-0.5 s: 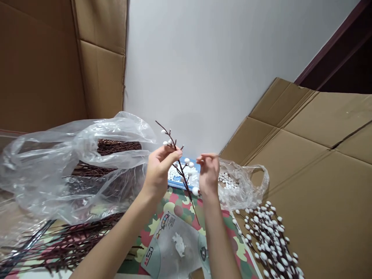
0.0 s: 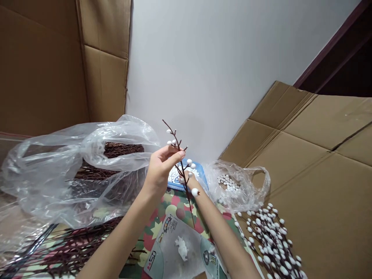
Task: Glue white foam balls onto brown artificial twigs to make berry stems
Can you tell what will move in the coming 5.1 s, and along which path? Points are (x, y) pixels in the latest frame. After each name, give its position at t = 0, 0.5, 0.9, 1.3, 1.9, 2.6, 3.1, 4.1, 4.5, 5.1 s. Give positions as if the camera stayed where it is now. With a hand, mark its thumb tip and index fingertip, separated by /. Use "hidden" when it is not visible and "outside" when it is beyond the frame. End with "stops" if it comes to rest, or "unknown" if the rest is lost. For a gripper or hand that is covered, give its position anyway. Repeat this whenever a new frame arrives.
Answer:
brown artificial twig: (184, 175) (184, 177) (189, 201) (192, 201) (191, 192) (190, 197) (195, 187) (182, 186) (182, 187) (184, 188)
small white foam ball: (193, 165) (194, 170) (201, 186) (203, 188) (204, 185) (204, 190) (206, 181) hidden hidden hidden
small white foam ball: hidden hidden hidden hidden (212, 170) (209, 171) (210, 168) (195, 166) (195, 166) (197, 168)
left hand: (186, 152)/(183, 157) (188, 154)/(183, 161) (199, 166)/(197, 169) (203, 169)/(199, 173) (204, 171)/(200, 176) (204, 172)/(198, 178) (204, 168)/(202, 166) (194, 163)/(189, 165) stops

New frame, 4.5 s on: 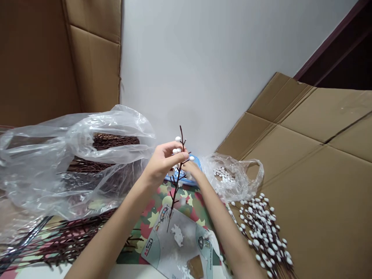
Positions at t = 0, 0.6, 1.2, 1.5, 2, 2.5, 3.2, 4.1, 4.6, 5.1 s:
brown artificial twig: (178, 179) (181, 180) (184, 197) (182, 196) (185, 198) (186, 197) (182, 195) (177, 179) (176, 179) (179, 181)
small white foam ball: (192, 158) (194, 160) (205, 174) (203, 174) (206, 175) (206, 174) hidden hidden hidden hidden
large white foam berry: hidden hidden (203, 163) (201, 162) (219, 161) (214, 167) (206, 167) (195, 162) (193, 168) (196, 171)
left hand: (190, 154)/(185, 157) (192, 156)/(188, 159) (203, 167)/(194, 171) (203, 167)/(191, 171) (205, 168)/(194, 173) (207, 168)/(197, 173) (206, 169)/(193, 171) (191, 153)/(187, 155) (192, 156)/(188, 159) (197, 161)/(192, 162)

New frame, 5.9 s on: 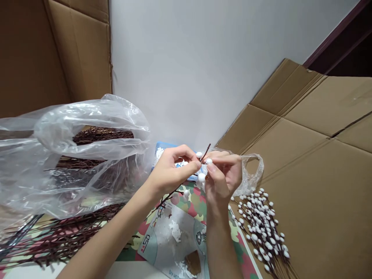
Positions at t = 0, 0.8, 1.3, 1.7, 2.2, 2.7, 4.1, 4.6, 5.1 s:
brown artificial twig: (174, 191) (175, 193) (185, 189) (187, 194) (295, 218) (272, 235) (220, 250) (224, 234) (225, 255)
large white foam berry: (202, 177) (202, 179) (205, 176) (196, 157) hidden hidden hidden hidden hidden
small white foam ball: (209, 161) (206, 164) (206, 160) (194, 146) (300, 174) hidden hidden hidden hidden
left hand: (202, 164)/(196, 168) (202, 165)/(197, 169) (205, 163)/(198, 168) (197, 154)/(194, 157) (230, 186)/(230, 199) (217, 227)/(215, 223) (151, 263)/(150, 265) (154, 232)/(157, 231) (151, 226)/(154, 223)
right hand: (208, 163)/(213, 163) (206, 165)/(210, 167) (216, 161)/(218, 154) (189, 223)/(177, 226) (294, 273)/(278, 273) outside (257, 275)/(256, 277) outside outside

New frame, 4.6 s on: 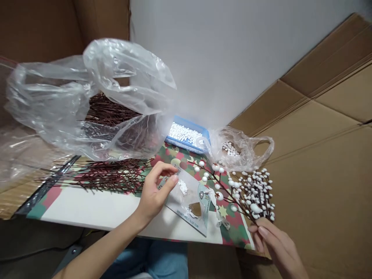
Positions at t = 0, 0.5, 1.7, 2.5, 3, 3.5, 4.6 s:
brown artificial twig: (227, 191) (224, 205) (224, 191) (220, 203) (216, 232) (225, 199) (209, 171)
left hand: (173, 176)/(175, 176) (169, 173)/(170, 172) (188, 172)/(189, 169) (212, 168)/(210, 174) (223, 227)/(216, 235) (234, 184)/(216, 182) (234, 153)/(226, 150)
right hand: (259, 222)/(251, 231) (263, 238)/(256, 237) (251, 229)/(244, 239) (228, 240)/(215, 244) (236, 149)/(233, 152) (226, 131)/(225, 132) (245, 138)/(255, 134)

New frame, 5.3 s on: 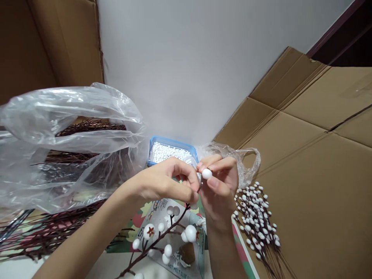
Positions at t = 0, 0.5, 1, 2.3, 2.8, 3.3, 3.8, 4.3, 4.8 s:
brown artificial twig: (160, 237) (156, 240) (168, 247) (153, 240) (165, 241) (176, 225) (176, 227) (203, 224) (288, 242)
large white foam berry: (191, 233) (191, 232) (202, 230) (191, 212) (195, 199) hidden hidden hidden hidden
large white foam berry: (207, 174) (205, 179) (205, 179) (190, 160) (179, 148) (178, 143) (182, 148) (195, 150) hidden
left hand: (193, 200)/(192, 196) (198, 200)/(192, 195) (200, 198)/(195, 195) (189, 178)/(187, 175) (186, 166)/(176, 171) (186, 159)/(176, 168) (190, 161)/(179, 166) (203, 167)/(198, 168) (214, 177)/(215, 180)

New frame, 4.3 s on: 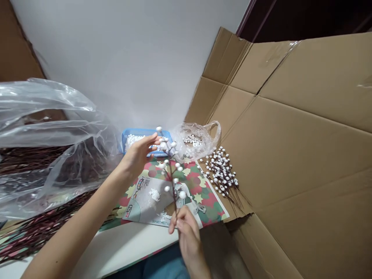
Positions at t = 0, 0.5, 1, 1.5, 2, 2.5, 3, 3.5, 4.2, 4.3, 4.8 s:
brown artificial twig: (173, 181) (238, 178) (234, 178) stops
left hand: (160, 137)/(160, 141) (167, 140)/(172, 145) (104, 147)/(119, 143) (113, 216)/(117, 198) outside/(136, 234) (94, 236)/(118, 245) (134, 219)/(130, 237) (129, 216)/(138, 228) (159, 247)/(162, 243) (158, 246)/(159, 245) (156, 253)/(157, 253)
right hand: (180, 216)/(179, 225) (250, 193)/(251, 195) (255, 193)/(255, 193) (155, 218)/(153, 223) (178, 209)/(177, 210) (203, 207)/(190, 238) (208, 194)/(196, 224) (206, 196)/(192, 225) (163, 238)/(176, 247) (162, 238)/(174, 251) (159, 251)/(164, 264)

